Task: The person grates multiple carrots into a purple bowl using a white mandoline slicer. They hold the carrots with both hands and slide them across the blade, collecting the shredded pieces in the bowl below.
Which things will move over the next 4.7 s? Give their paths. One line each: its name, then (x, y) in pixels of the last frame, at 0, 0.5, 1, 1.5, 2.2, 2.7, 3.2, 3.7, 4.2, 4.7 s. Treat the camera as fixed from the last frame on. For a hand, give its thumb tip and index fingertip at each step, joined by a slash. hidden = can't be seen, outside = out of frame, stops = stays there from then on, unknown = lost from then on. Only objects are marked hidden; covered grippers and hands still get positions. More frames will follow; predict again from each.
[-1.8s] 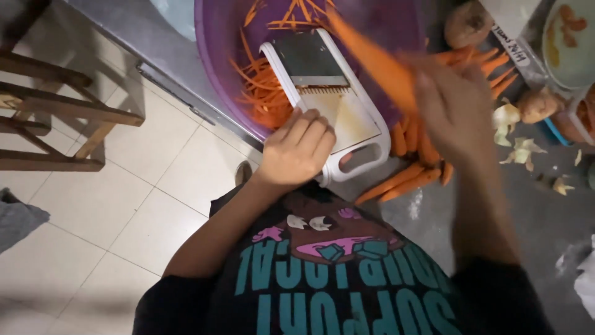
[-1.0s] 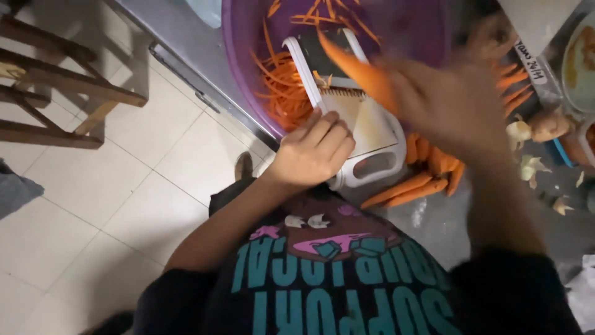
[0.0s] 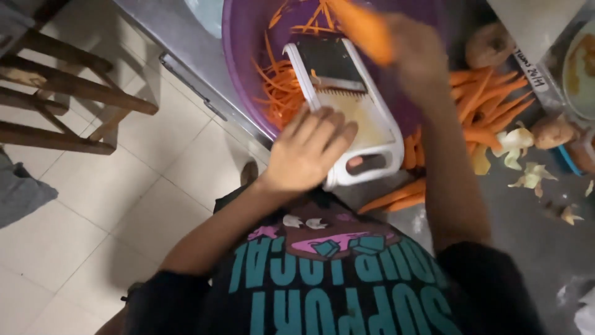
white mandoline slicer: (342, 104) (301, 15) (310, 18) (298, 52) (375, 201) (356, 149) (392, 167) (343, 170) (350, 133) (343, 130)
large peeled carrot: (363, 28) (463, 58) (480, 57) (485, 36) (408, 17) (400, 12) (401, 5) (387, 33) (380, 34) (422, 90)
purple plastic bowl: (335, 51) (335, 51) (335, 51) (340, 57) (349, 45) (358, 37) (352, 14) (322, 63) (319, 63) (328, 60)
pile of shredded carrot: (283, 91) (283, 91) (283, 91) (283, 91) (283, 91) (312, 58) (308, 59) (323, 64) (314, 24) (313, 21)
left hand: (348, 137)/(353, 125) (243, 3)/outside outside (224, 66)/(202, 8) (369, 199)/(382, 215) (350, 202)/(378, 202) (380, 152)/(389, 160) (342, 219)/(336, 218) (339, 180)/(332, 184) (359, 194)/(345, 192)
right hand: (385, 36)/(373, 26) (423, 113)/(418, 87) (407, 90)/(398, 67) (457, 49)/(470, 16) (405, 51)/(425, 28) (403, 51)/(422, 25) (409, 46)/(427, 33) (392, 59)/(411, 39) (391, 61)/(408, 40) (423, 129)/(420, 87)

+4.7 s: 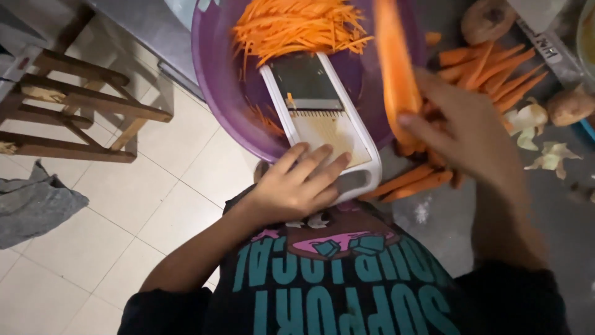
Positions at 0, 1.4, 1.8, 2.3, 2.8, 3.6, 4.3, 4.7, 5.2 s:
white mandoline slicer: (321, 123) (306, 111) (308, 106) (307, 108) (312, 110) (314, 110) (307, 108) (300, 119) (311, 115)
large peeled carrot: (398, 74) (324, 92) (345, 96) (323, 90) (365, 128) (339, 97) (313, 72) (315, 75) (342, 99)
left hand: (341, 186)/(329, 185) (338, 149)/(333, 144) (324, 136)/(322, 142) (327, 141)/(328, 148) (326, 134)/(327, 146) (325, 145)/(323, 141) (315, 132)/(317, 126) (314, 137)/(312, 140) (341, 157)/(314, 143)
right hand: (401, 115)/(397, 72) (338, 115)/(348, 105) (361, 98)/(379, 97) (334, 105)/(338, 92) (377, 138)/(383, 122) (344, 114)/(352, 87) (316, 87)/(330, 72) (326, 77)/(343, 82) (351, 86)/(361, 84)

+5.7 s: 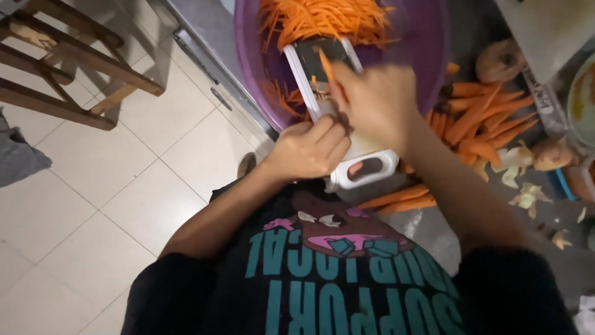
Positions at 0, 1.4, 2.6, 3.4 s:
white mandoline slicer: (337, 110) (328, 112) (333, 107) (348, 120)
large peeled carrot: (333, 82) (362, 108) (326, 62) (318, 30)
left hand: (343, 138)/(338, 142) (339, 140)/(334, 144) (343, 132)/(341, 134) (368, 158)/(342, 150)
right hand: (332, 85)/(340, 82) (363, 126)/(382, 113) (327, 68)/(341, 61) (323, 31)/(331, 21)

